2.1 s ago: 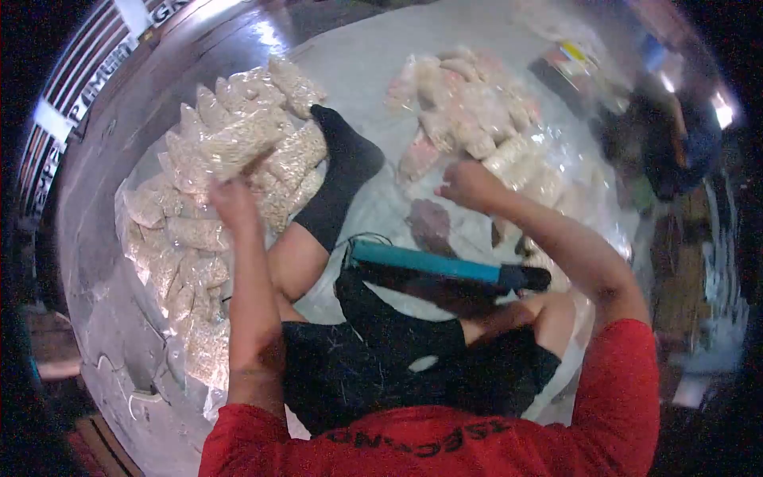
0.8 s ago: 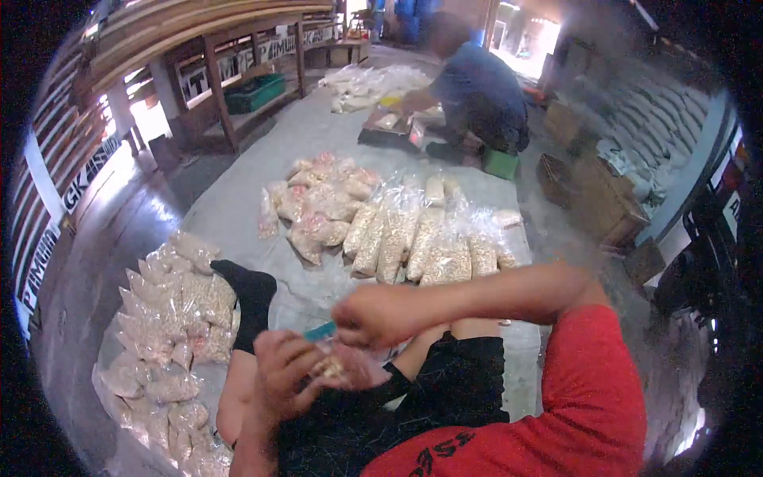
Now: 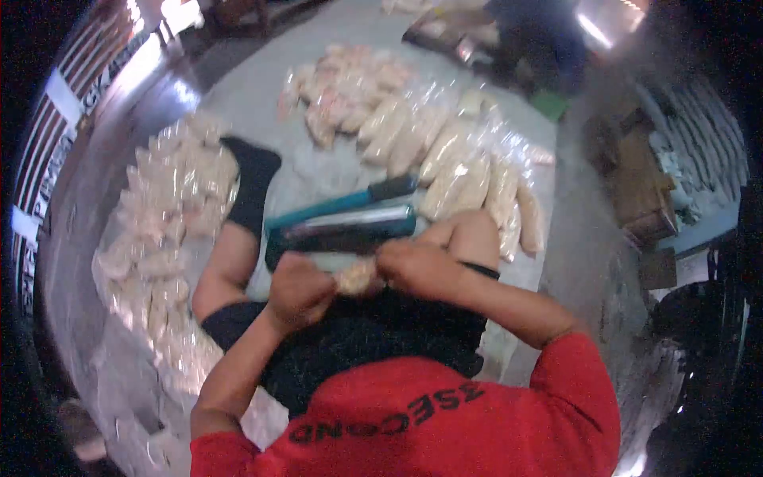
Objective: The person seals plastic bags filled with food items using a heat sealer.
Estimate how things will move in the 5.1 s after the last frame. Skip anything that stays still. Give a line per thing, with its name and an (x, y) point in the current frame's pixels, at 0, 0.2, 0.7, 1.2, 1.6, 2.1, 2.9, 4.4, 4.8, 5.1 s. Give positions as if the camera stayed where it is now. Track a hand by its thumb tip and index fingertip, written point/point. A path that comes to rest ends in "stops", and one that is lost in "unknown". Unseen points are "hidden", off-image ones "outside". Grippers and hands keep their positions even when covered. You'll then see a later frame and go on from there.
small red-printed bag of beans: (356, 277) (360, 274) (353, 270) (347, 267) (347, 272) (350, 266) (349, 261) stops
left hand: (335, 291)/(336, 272) (352, 277)/(347, 262) (331, 250)/(327, 247) (328, 253)/(326, 251) (328, 258)/(326, 256) (328, 252)/(328, 248) (323, 236)/(328, 237) (327, 227)/(336, 226) stops
right hand: (390, 278)/(385, 268) (388, 269)/(379, 257) (381, 245)/(375, 245) (374, 257)/(388, 228) (368, 268)/(407, 219) (379, 246)/(374, 249) (372, 229)/(372, 231) (366, 221)/(367, 227) (379, 203)/(389, 200) (359, 175)/(370, 159)

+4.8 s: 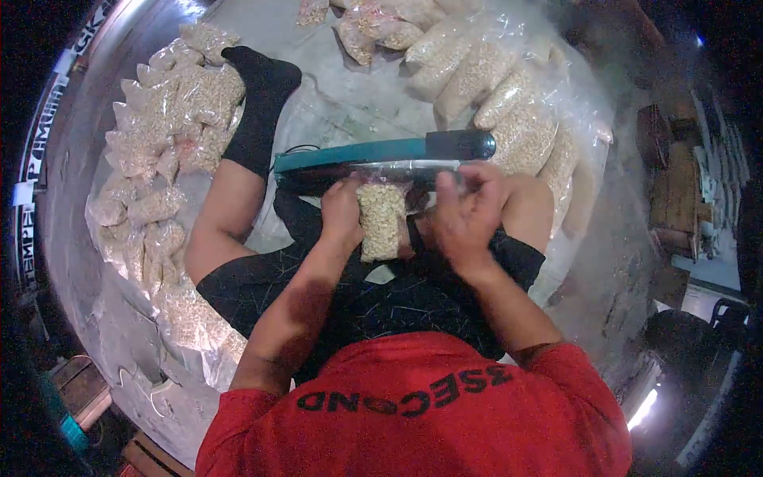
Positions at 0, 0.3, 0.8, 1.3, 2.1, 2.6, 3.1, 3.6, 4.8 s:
teal heat sealer: (377, 161) (374, 163) (371, 165) (366, 172) (356, 164) (365, 169) (374, 163) stops
small red-printed bag of beans: (381, 218) (384, 217) (386, 217) (384, 220) (380, 212) (385, 220) (387, 215) (391, 222) (379, 252)
left hand: (356, 175)/(367, 174) (357, 174)/(368, 173) (359, 176)/(368, 176) (358, 184)/(364, 183) (347, 179)/(365, 178) (358, 180)/(366, 179) (359, 175)/(368, 178) (375, 186)/(382, 188) (404, 390)/(321, 338)
right hand: (445, 171)/(458, 166) (424, 125)/(440, 104) (422, 140)/(432, 140) (425, 141)/(432, 141) (420, 138)/(429, 127) (420, 140)/(434, 144) (445, 140)/(481, 107) (427, 270)/(445, 240) (406, 237)/(351, 253)

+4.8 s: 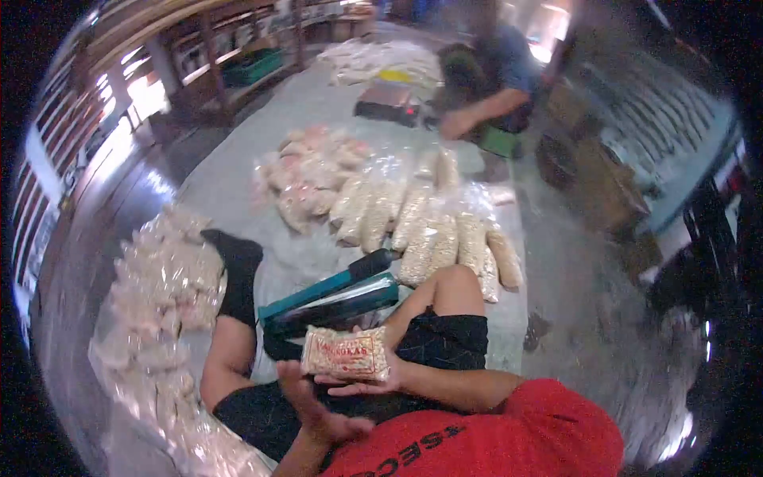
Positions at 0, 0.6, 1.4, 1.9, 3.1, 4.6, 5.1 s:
small red-printed bag of beans: (346, 354) (189, 299) (201, 267) stops
small red-printed bag of beans: (262, 181) (262, 181) (262, 181) (257, 184) (357, 310) (348, 353) (348, 353)
left hand: (381, 425)/(300, 375) (178, 287)/(158, 280) (224, 290)/(218, 292) (221, 284)/(221, 289) (220, 284)/(226, 281) (323, 343)/(325, 338) (322, 341)/(321, 341)
right hand: (355, 332)/(322, 353) (467, 136)/(439, 138) (310, 242)/(303, 209) (257, 204)/(250, 194) (368, 288)/(361, 285) (358, 341)/(357, 335) (360, 334)/(359, 332)

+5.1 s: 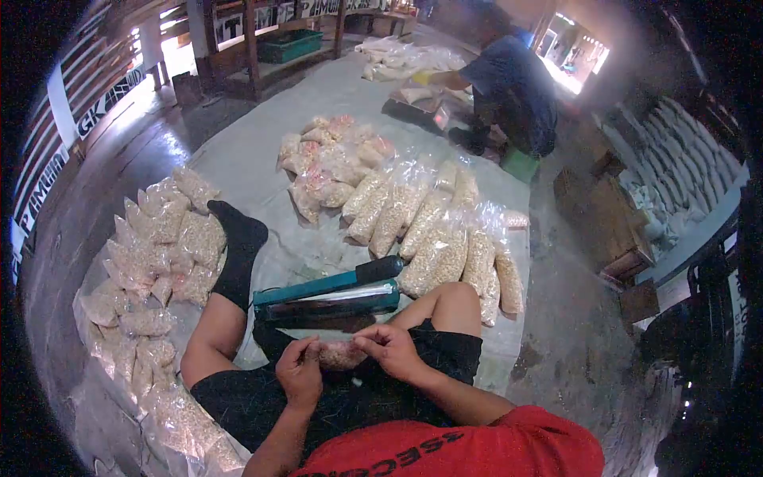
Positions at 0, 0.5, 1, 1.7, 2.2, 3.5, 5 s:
small red-printed bag of beans: (339, 354) (344, 352) (338, 346) (334, 342) (336, 341) (339, 337) (339, 336)
left hand: (316, 341)/(315, 340) (320, 340)/(316, 338) (315, 328)/(312, 327) (310, 322)/(314, 320) (310, 323)/(314, 322) (314, 307)/(324, 303) (315, 306)/(323, 305)
right hand: (357, 341)/(355, 338) (379, 305)/(375, 286) (371, 352)/(367, 293) (361, 319)/(353, 320) (362, 308)/(355, 315) (353, 298)/(351, 302) (355, 301)/(356, 304)

